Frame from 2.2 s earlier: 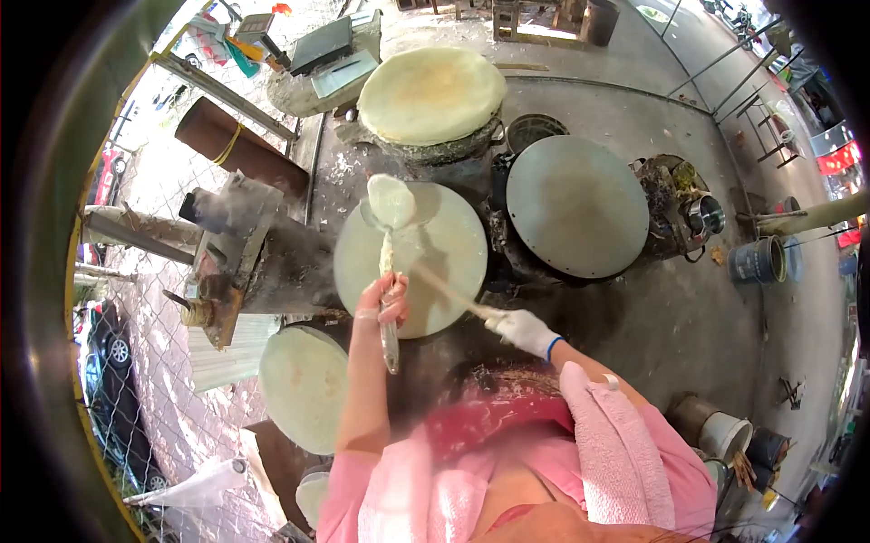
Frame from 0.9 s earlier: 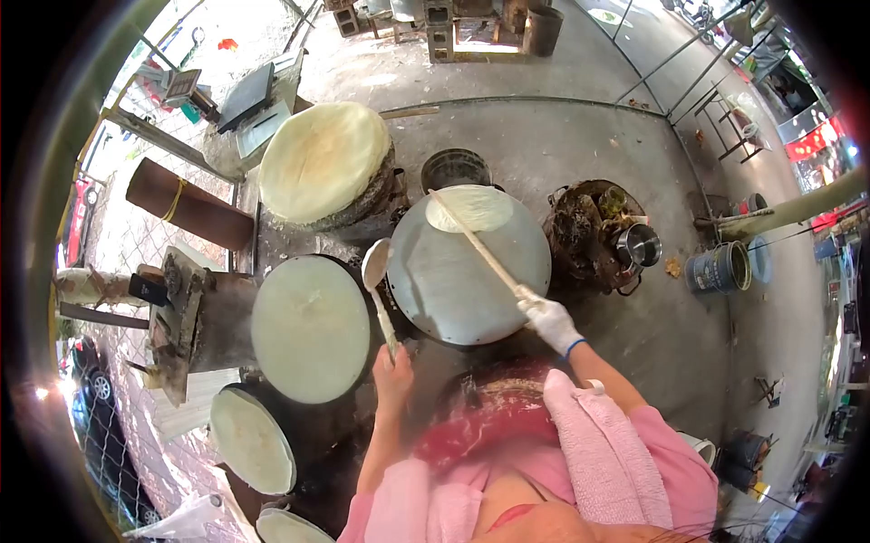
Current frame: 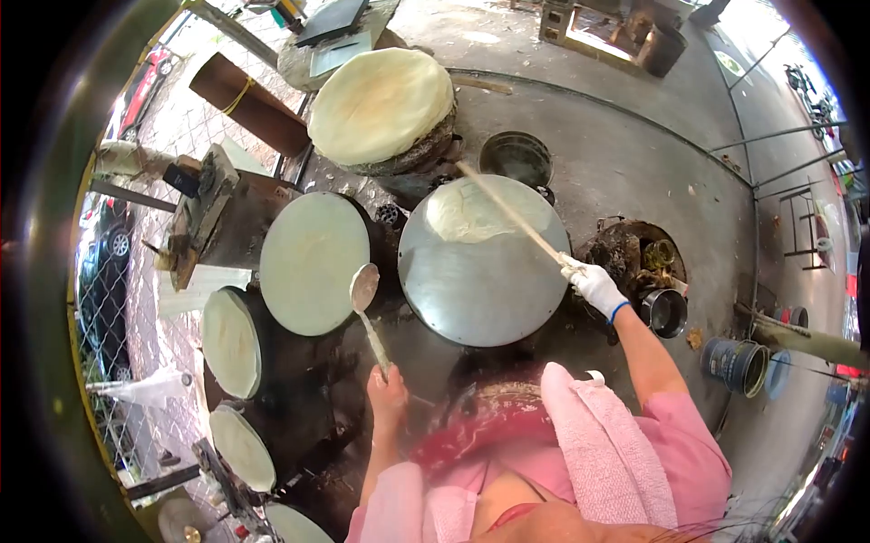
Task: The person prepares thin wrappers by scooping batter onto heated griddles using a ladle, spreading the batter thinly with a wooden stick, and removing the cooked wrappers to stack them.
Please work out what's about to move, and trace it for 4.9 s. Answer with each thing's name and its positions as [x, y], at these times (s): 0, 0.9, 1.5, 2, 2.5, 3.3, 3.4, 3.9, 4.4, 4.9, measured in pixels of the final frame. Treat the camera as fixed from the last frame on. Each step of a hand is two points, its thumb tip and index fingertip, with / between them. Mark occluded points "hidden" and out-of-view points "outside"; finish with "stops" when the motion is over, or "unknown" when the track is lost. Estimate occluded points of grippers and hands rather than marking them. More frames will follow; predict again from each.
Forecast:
metal ladle: [372, 334] [378, 336] [427, 360] [360, 366] [345, 417] [417, 420] [419, 419] [419, 415] [436, 393] [461, 276]
long wooden spreading stick: [517, 220] [485, 261] [503, 310] [419, 317] [441, 324] [514, 321] [558, 307] [509, 249] [568, 308] [541, 324]
left hand: [393, 364]/[394, 371] [399, 365]/[396, 368] [427, 400]/[418, 400] [381, 412]/[382, 412] [367, 447]/[369, 449] [445, 446]/[447, 449] [446, 444]/[447, 447] [450, 441]/[453, 442] [462, 421]/[465, 418] [472, 289]/[469, 297]
right hand: [564, 273]/[560, 260] [550, 267]/[541, 264] [574, 317]/[566, 313] [433, 354]/[433, 358] [473, 375]/[483, 375] [562, 356]/[564, 346] [576, 334]/[582, 314] [561, 307]/[564, 279] [588, 346]/[579, 338] [571, 367]/[572, 350]

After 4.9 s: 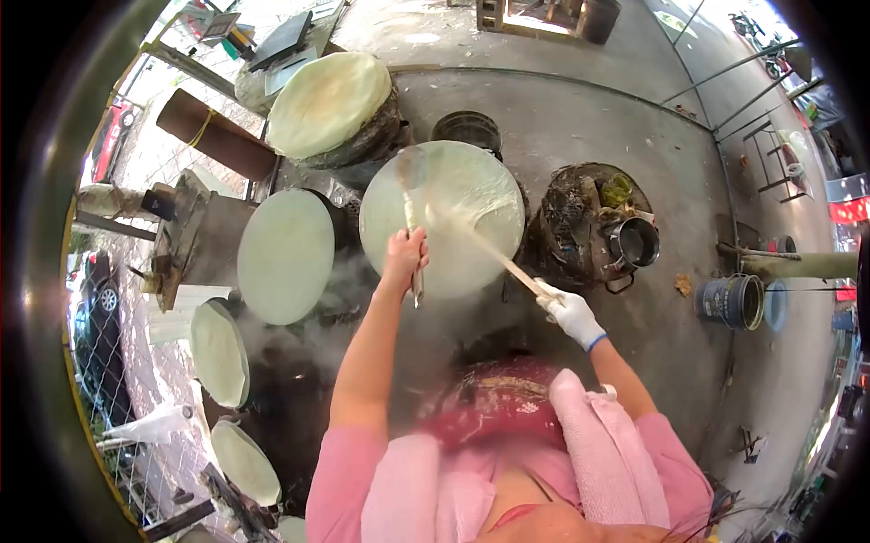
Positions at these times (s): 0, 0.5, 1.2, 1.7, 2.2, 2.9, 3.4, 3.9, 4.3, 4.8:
metal ladle: [411, 220] [431, 273] [258, 424] [273, 531] outside [225, 502] [200, 466] [208, 459] [204, 440] [246, 463]
long wooden spreading stick: [500, 258] [482, 293] [404, 289] [223, 436] [195, 445] [167, 326] [186, 310] [130, 300] [132, 167] [268, 168]
thin round wrapper: [245, 462] [245, 462] [245, 462] [245, 462] [241, 471] [200, 375] [216, 358] [166, 353] [177, 180] [285, 115]
left hand: [423, 231]/[422, 239] [446, 274]/[447, 279] [268, 438]/[277, 436] [284, 537]/[283, 530] outside [234, 515]/[232, 509] [207, 481]/[204, 473] [214, 473]/[216, 466] [211, 456]/[210, 448] [257, 481]/[259, 472]
right hand: [541, 295]/[539, 280] [494, 319]/[491, 305] [460, 319]/[456, 307] [231, 447]/[233, 438] [218, 447]/[206, 433] [187, 346]/[185, 334] [210, 317]/[200, 296] [154, 326]/[153, 309] [159, 147]/[154, 140] [291, 143]/[284, 139]

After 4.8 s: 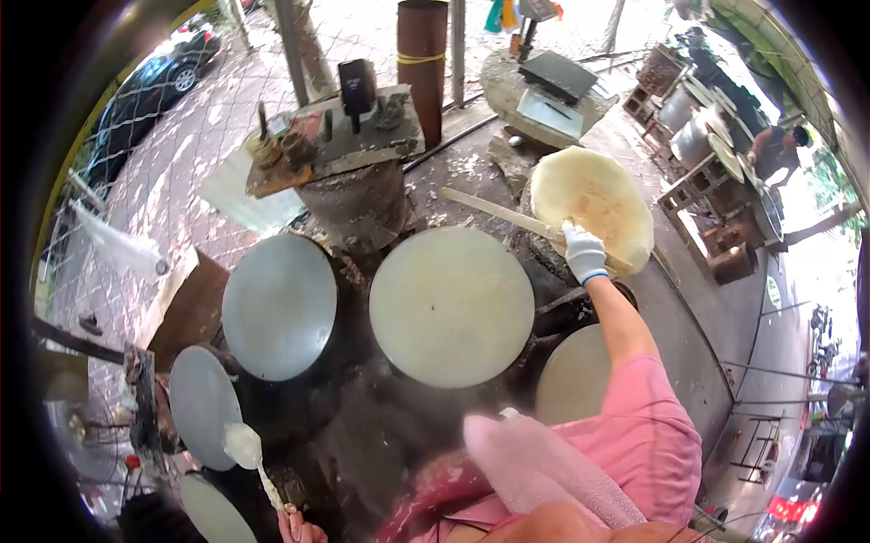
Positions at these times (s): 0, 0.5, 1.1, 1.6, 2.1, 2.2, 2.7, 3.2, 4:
metal ladle: [266, 485] outside outside outside outside outside outside [199, 500] [164, 424]
long wooden spreading stick: [527, 224] [351, 390] outside outside outside outside outside [274, 414] [188, 400]
left hand: [273, 513]/[285, 508] outside outside outside outside outside outside [204, 508]/[213, 510] [180, 437]/[177, 437]
right hand: [574, 239]/[569, 225] [423, 436]/[418, 406] outside outside outside outside outside [327, 451]/[327, 432] [210, 426]/[223, 424]

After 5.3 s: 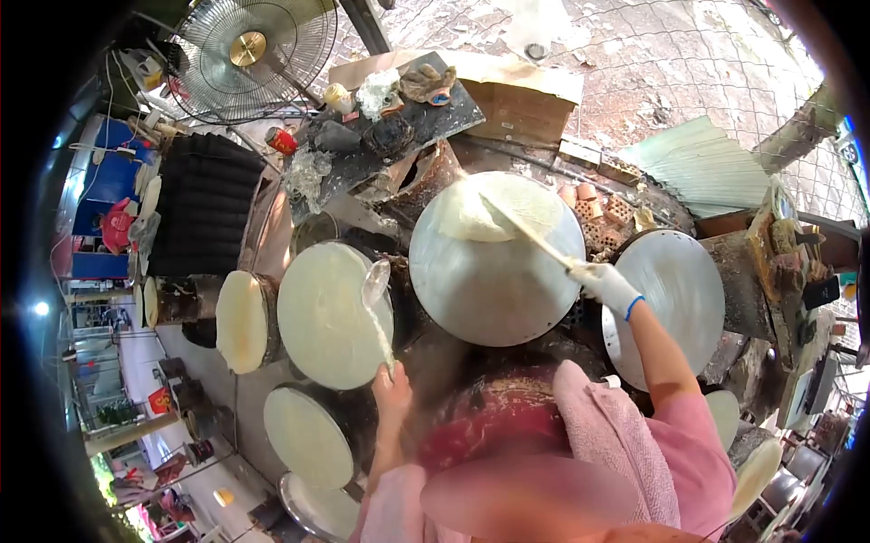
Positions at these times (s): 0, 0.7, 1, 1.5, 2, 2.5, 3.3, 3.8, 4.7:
metal ladle: [381, 330] [381, 346] [388, 291] [426, 344] [335, 330] [344, 369] [415, 378] [423, 377] [503, 269]
long wooden spreading stick: [533, 238] [511, 224] [503, 273] [506, 309] [424, 297] [453, 309] [507, 324] [516, 220] [542, 317]
left hand: [397, 363]/[399, 373] [398, 375]/[400, 385] [398, 326]/[391, 332] [419, 383]/[410, 382] [345, 370]/[347, 373] [357, 407]/[359, 408] [429, 418]/[431, 420] [433, 420]/[435, 423] [508, 274]/[506, 285]
right hand: [574, 273]/[572, 279] [573, 253]/[568, 247] [582, 280]/[575, 274] [579, 333]/[572, 321] [424, 335]/[433, 336] [479, 368]/[491, 372] [547, 379]/[558, 353] [544, 281]/[551, 260] [536, 382]/[536, 369]

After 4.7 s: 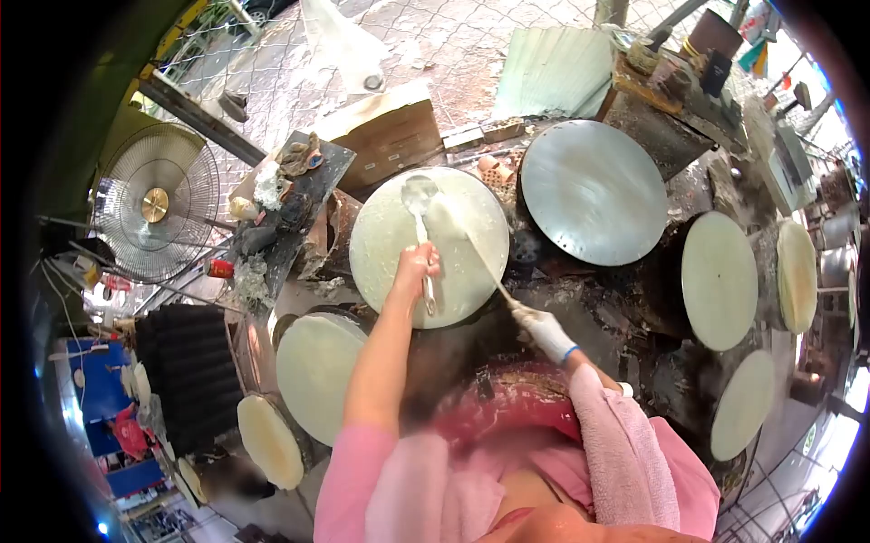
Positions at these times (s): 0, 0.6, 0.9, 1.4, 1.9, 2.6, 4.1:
metal ladle: [423, 240] [406, 268] [516, 163] [614, 164] [538, 169] [514, 216] [527, 204]
long wooden spreading stick: [483, 258] [492, 255] [607, 251] [665, 201] [637, 200] [635, 169] [628, 158]
left hand: [430, 241]/[433, 251] [393, 271]/[396, 283] [506, 175]/[517, 189] [623, 183]/[611, 187] [546, 198]/[544, 205] [534, 245]/[533, 252] [534, 234]/[523, 239]
right hand: [517, 313]/[513, 305] [507, 306]/[501, 298] [608, 292]/[606, 277] [672, 257]/[684, 242] [644, 229]/[640, 225] [665, 205]/[660, 205] [675, 182]/[665, 175]

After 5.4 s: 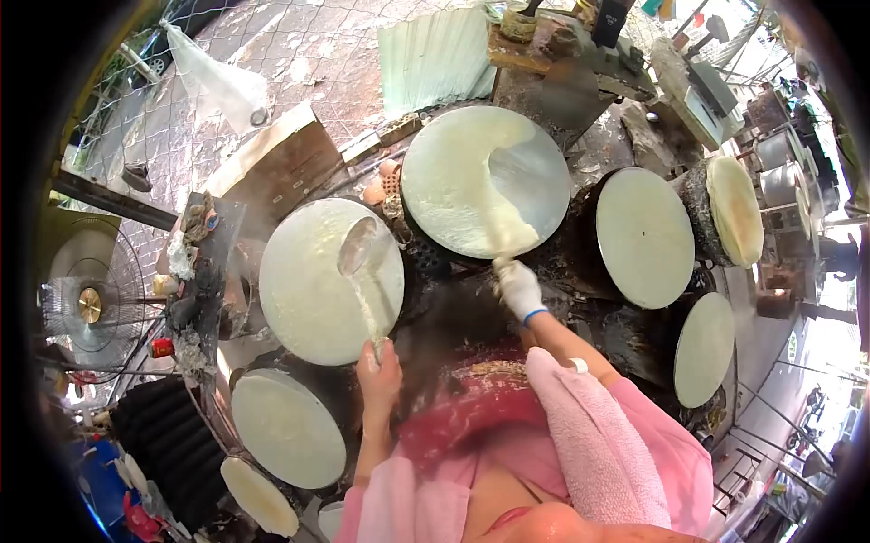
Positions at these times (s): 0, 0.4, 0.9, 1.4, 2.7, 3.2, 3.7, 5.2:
metal ladle: [367, 303] [416, 297] [456, 284] [447, 303] [500, 196] [474, 217] [429, 378] outside
long wooden spreading stick: [496, 244] [530, 228] [538, 194] [539, 137] [536, 222] [551, 230] [520, 225] [208, 487]
thin round wrapper: [288, 428] [288, 428] [288, 428] [288, 428] [288, 428] [288, 428] [288, 428] [278, 500]
left hand: [388, 341]/[391, 350] [445, 328]/[445, 334] [484, 314]/[485, 319] [480, 334]/[481, 337] [507, 204]/[508, 213] [451, 239]/[460, 240] [438, 395]/[459, 394] outside
right hand: [499, 261]/[502, 274] [543, 252]/[549, 259] [578, 236]/[583, 221] [549, 156]/[550, 133] [555, 277]/[547, 268] [570, 253]/[563, 242] [567, 261]/[561, 246] [251, 470]/[231, 462]

